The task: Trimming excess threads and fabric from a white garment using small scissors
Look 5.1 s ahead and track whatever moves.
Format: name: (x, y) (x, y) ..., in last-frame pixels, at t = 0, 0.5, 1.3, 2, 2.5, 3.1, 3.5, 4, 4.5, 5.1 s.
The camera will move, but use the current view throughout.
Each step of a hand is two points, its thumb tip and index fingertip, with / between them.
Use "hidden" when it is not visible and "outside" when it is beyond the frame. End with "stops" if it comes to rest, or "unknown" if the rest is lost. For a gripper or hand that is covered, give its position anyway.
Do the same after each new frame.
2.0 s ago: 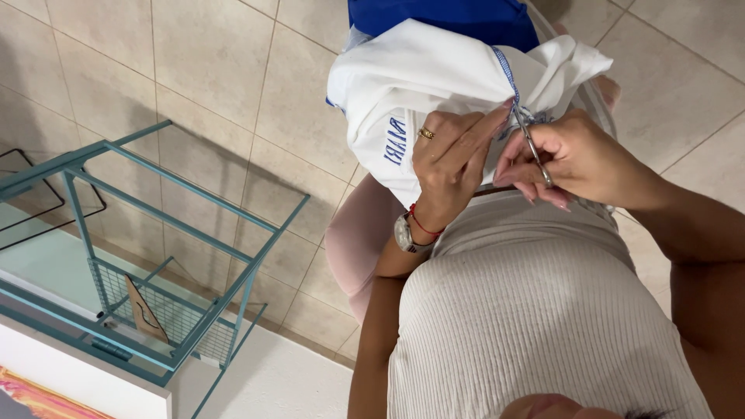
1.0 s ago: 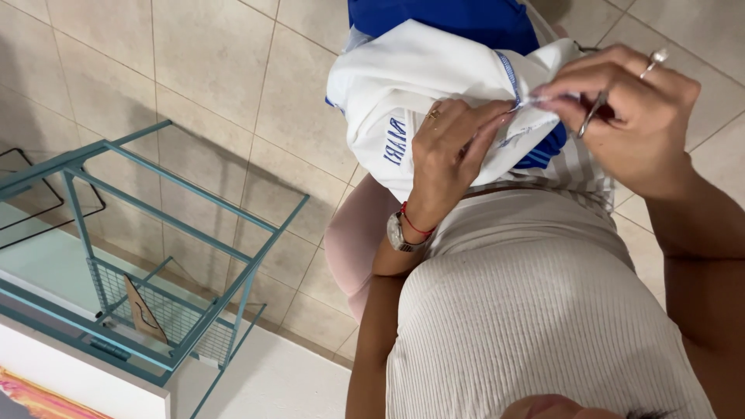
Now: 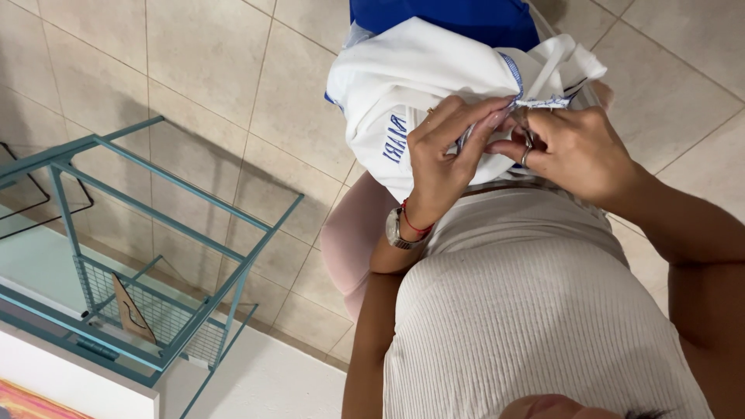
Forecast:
white and blue garment: (454, 70) (459, 69) (459, 70) (458, 70) (460, 72) (456, 73) (486, 100) (558, 264) (599, 334) (478, 146)
small metal scissors: (526, 137) (530, 144) (535, 143) (525, 142) (529, 141) (597, 109) (693, 213) (731, 284) outside (504, 202)
left hand: (497, 117)/(504, 99) (497, 119)/(505, 100) (498, 120)/(503, 102) (495, 119)/(501, 104) (498, 121)/(503, 104) (486, 123)/(488, 111) (490, 166)/(508, 131) (503, 364)/(549, 299) (536, 353)/(510, 349) (461, 220)/(431, 195)
right hand: (493, 148)/(541, 141) (496, 174)/(500, 148) (500, 173)/(500, 160) (495, 167)/(498, 149) (497, 163)/(506, 154) (526, 96)/(548, 90) (676, 271)/(601, 236) unknown

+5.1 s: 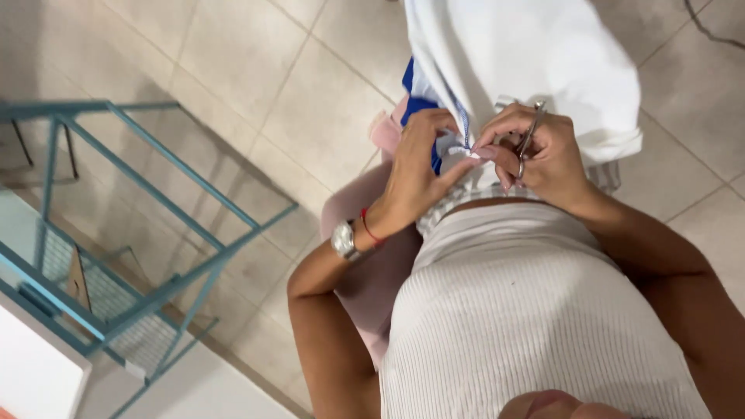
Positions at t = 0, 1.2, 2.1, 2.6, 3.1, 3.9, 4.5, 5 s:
white and blue garment: (512, 76) (479, 110) (475, 126) (480, 122) (481, 122) (482, 125) (485, 128) (491, 121)
small metal scissors: (529, 137) (516, 155) (486, 195) (487, 190) (489, 191) (492, 203) (539, 202) (561, 163)
left hand: (481, 160)/(458, 127) (454, 176)/(460, 166) (442, 175)/(453, 168) (444, 175)/(454, 165) (454, 183)/(457, 168) (454, 185)/(457, 176) (454, 182)/(457, 174) (449, 166)/(452, 163)
right hand: (481, 146)/(483, 144) (466, 162)/(472, 154) (463, 226)/(484, 191) (463, 223)/(480, 187) (464, 222)/(486, 192) (464, 236)/(489, 219) (493, 197)/(498, 182) (489, 151)/(513, 151)

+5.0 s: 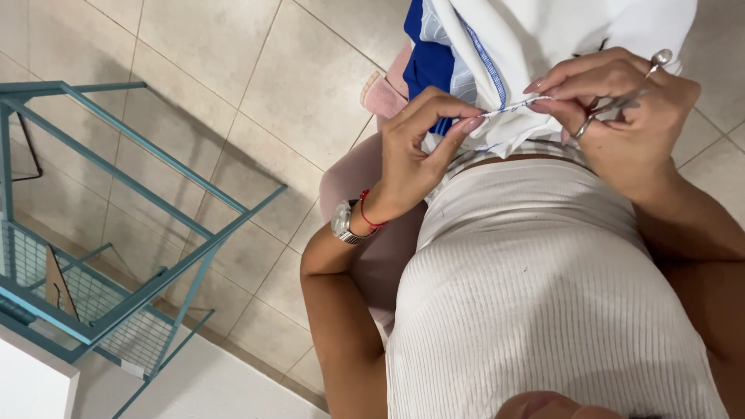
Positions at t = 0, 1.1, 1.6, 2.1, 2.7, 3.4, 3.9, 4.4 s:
white and blue garment: (524, 61) (526, 63) (526, 61) (530, 62) (533, 63) (530, 62) (527, 54) (546, 15)
small metal scissors: (611, 105) (516, 145) (515, 141) (515, 154) (517, 157) (580, 144) (605, 100) (711, 30)
left hand: (474, 120)/(476, 117) (476, 129)/(486, 111) (475, 131)/(488, 114) (490, 137)/(496, 116) (491, 136)/(500, 118) (485, 129)/(494, 117) (484, 120)/(488, 107) (587, 49)/(602, 29)
right hand: (520, 98)/(551, 96) (486, 178)/(511, 135) (491, 169)/(498, 144) (485, 190)/(503, 158) (486, 197)/(498, 168) (504, 148)/(535, 95) (520, 108)/(536, 88) (629, 10)/outside

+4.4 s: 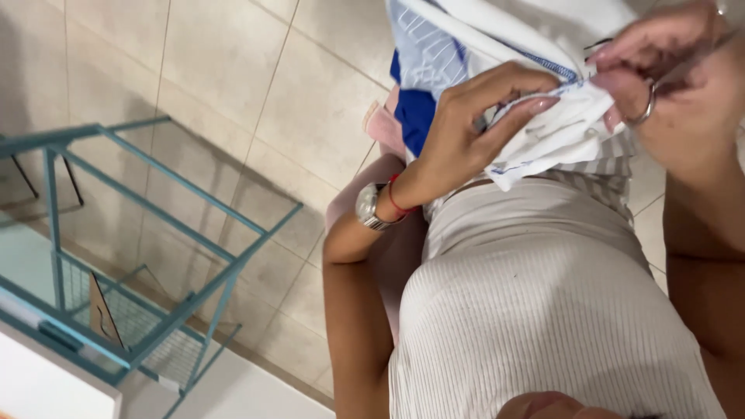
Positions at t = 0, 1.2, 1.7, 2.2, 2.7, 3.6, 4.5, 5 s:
white and blue garment: (512, 70) (499, 15) (480, 24) outside outside outside outside outside
small metal scissors: (669, 76) (593, 81) (585, 72) (628, 22) outside (591, 33) (592, 38) (634, 36)
left hand: (546, 107)/(559, 87) (556, 32)/(564, 16) (541, 49)/(548, 25) (551, 24)/(559, 7) (548, 12)/(550, 3) outside (545, 6)/outside (546, 12)/outside
right hand: (592, 58)/(610, 48) (554, 103)/(584, 56) (542, 100)/(577, 58) (577, 30)/outside outside (553, 84)/(582, 15) (553, 80)/(590, 25) (570, 87)/(593, 34)

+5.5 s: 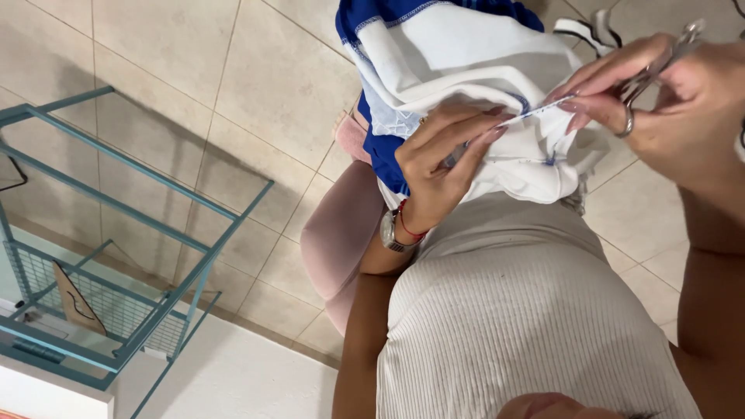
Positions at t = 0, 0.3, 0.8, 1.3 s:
small metal scissors: (652, 72) (642, 126) (556, 160) (546, 147)
left hand: (496, 130)/(500, 117) (538, 151)/(524, 134) (509, 133)/(510, 119) (507, 134)/(508, 121)
right hand: (561, 99)/(575, 99) (561, 154)/(553, 141) (515, 184)/(534, 128) (514, 170)/(534, 122)

